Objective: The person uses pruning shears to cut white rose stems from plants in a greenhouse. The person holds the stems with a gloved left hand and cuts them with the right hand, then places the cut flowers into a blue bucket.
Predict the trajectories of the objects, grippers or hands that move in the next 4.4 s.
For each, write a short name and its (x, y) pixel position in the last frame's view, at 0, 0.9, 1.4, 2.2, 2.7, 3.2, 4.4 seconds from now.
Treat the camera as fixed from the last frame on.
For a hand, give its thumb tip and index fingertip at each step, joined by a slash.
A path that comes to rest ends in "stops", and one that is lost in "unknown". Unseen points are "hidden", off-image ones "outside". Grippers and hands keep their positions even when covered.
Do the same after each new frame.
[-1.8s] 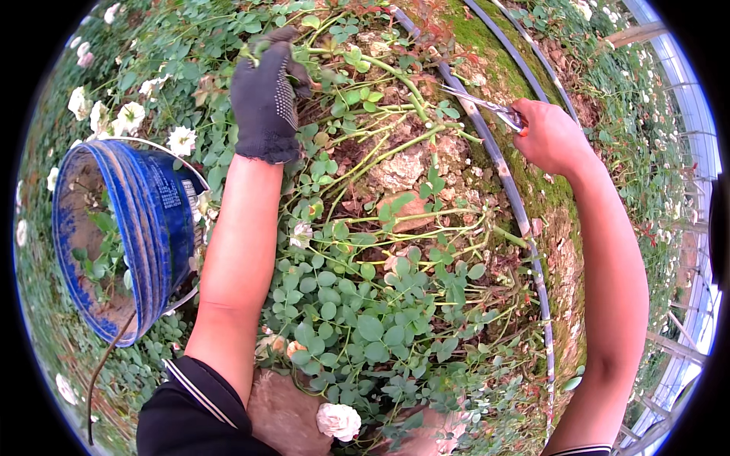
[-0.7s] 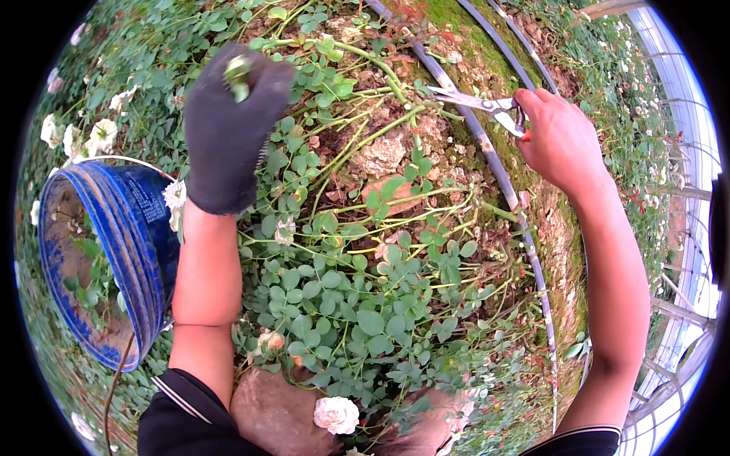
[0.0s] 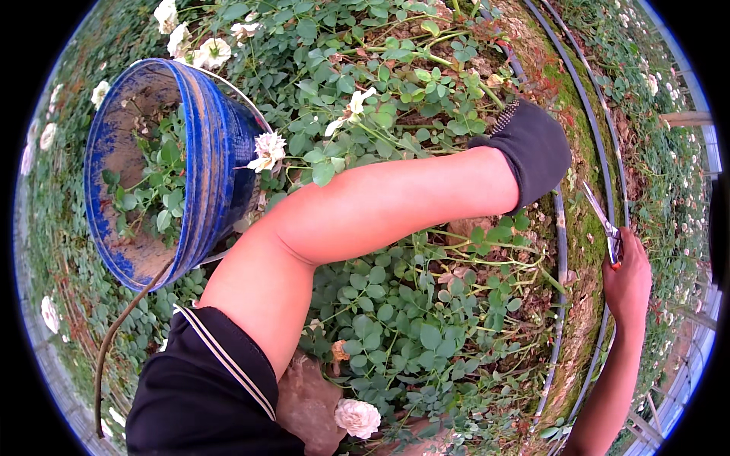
orange-handled pruning shears: (610, 231) (595, 218) (563, 151) (545, 144) (642, 309) outside outside
long leafy rose stem: (420, 49) (420, 49) (449, 64) (446, 74) outside hidden hidden
left hand: (536, 162)/(530, 159) (416, 35)/(418, 27) (436, 66)/(451, 54) (440, 74)/(457, 61) unknown
right hand: (616, 260)/(626, 228) (607, 251)/(616, 218) (585, 171)/(588, 162) (573, 165)/(570, 159) (635, 328)/(640, 324) outside outside

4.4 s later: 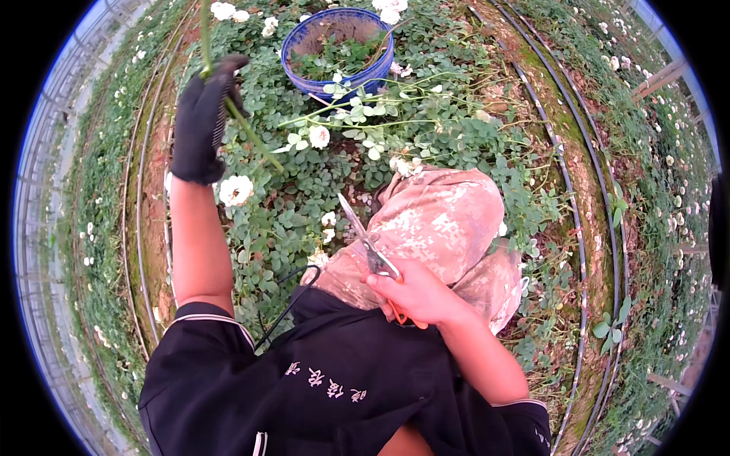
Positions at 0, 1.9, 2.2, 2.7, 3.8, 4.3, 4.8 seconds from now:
orange-handled pruning shears: (375, 256) (435, 258) (439, 258) (418, 246) (416, 244) (447, 271) (467, 291)
long leafy rose stem: (213, 75) (229, 5) (334, 32) (355, 55) (335, 44) stops
left hand: (226, 69)/(247, 65) outside (314, 48)/(308, 37) (339, 56)/(339, 49) (311, 39)/(305, 27) (150, 204)/(150, 201) (315, 340)/(299, 327)
right hand: (370, 281)/(375, 293) (422, 272)/(412, 268) (423, 271)/(414, 267) (402, 257)/(398, 245) (409, 259)/(396, 245) (444, 297)/(418, 289) (466, 316)/(442, 304)

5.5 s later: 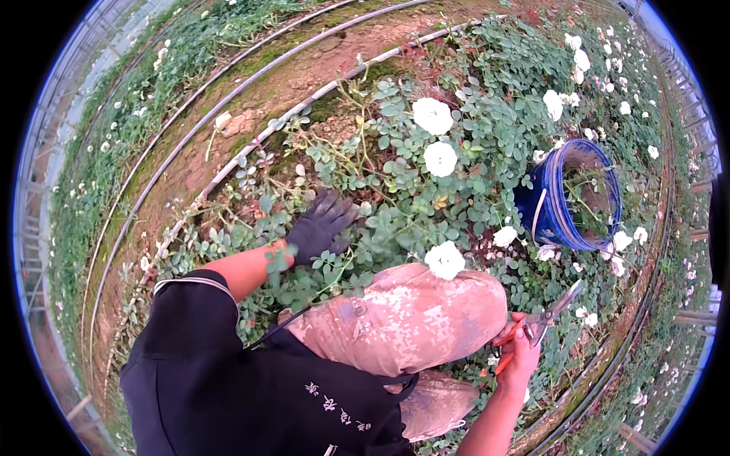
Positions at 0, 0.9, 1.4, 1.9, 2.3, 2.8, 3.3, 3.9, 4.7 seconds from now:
orange-handled pruning shears: (541, 321) (519, 424) (464, 409) (212, 424) (156, 380) (143, 343) (135, 312) (136, 341) (134, 341)
left hand: (344, 236)/(352, 206) (262, 455)/(257, 447) outside outside (147, 422)/(152, 422) (161, 403)/(162, 399) (198, 441)/(200, 443) stops
right hand: (522, 330)/(518, 317) (514, 419)/(513, 427) (453, 398)/(460, 404) (207, 429)/(218, 427) (155, 390)/(163, 394) (141, 353)/(148, 357) (139, 325)/(132, 305) (137, 348)/(139, 352) (134, 350)/(137, 357)

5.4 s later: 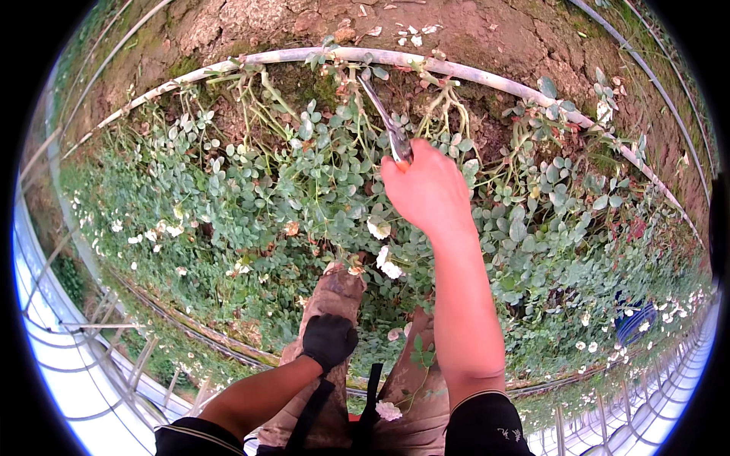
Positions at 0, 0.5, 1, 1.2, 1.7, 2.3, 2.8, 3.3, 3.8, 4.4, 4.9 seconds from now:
orange-handled pruning shears: (396, 137) (398, 126) (444, 85) (378, 155) (322, 135) (328, 136) (343, 178) (326, 146) (313, 147) (332, 160) (325, 134)
left hand: (352, 331)/(345, 334) (350, 332)/(345, 334) (351, 332)/(346, 334) (352, 333)/(347, 334) (353, 334)/(349, 332) (350, 334)/(345, 333) (286, 129)/(288, 120) (313, 81)/(316, 68) (319, 108)/(324, 94) (324, 127)/(328, 110) (326, 93)/(324, 78)
right hand: (391, 164)/(414, 159) (399, 164)/(435, 143) (422, 109)/(439, 121) (376, 182)/(347, 193) (316, 144)/(289, 158) (317, 158)/(293, 162) (334, 200)/(311, 205) (317, 165)/(295, 176) (300, 149)/(285, 148) (316, 165)/(298, 165) (313, 146)/(303, 161)

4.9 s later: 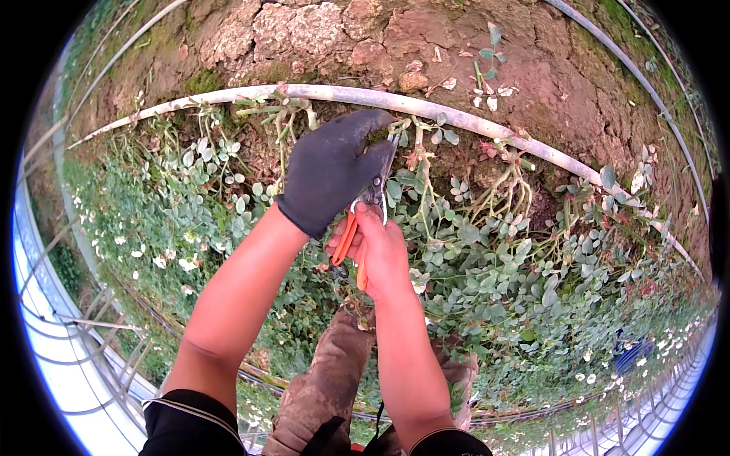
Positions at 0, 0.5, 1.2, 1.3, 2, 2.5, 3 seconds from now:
orange-handled pruning shears: (374, 188) (385, 187) (403, 263) (406, 237) (411, 208) (407, 193) (466, 238)
short green stem piece: (396, 125) (387, 133) hidden hidden hidden hidden (436, 153)
left hand: (386, 147)/(383, 127) (368, 145)/(374, 129) (382, 190)/(383, 178) (378, 202)/(375, 192) (414, 154)/(405, 136) (413, 149)/(403, 136) (450, 83)/(456, 94)
right hand: (361, 202)/(346, 214) (369, 202)/(351, 214) (406, 284)/(364, 288) (408, 262)/(366, 270) (412, 235)/(375, 252) (407, 217)/(372, 235) (463, 266)/(430, 272)

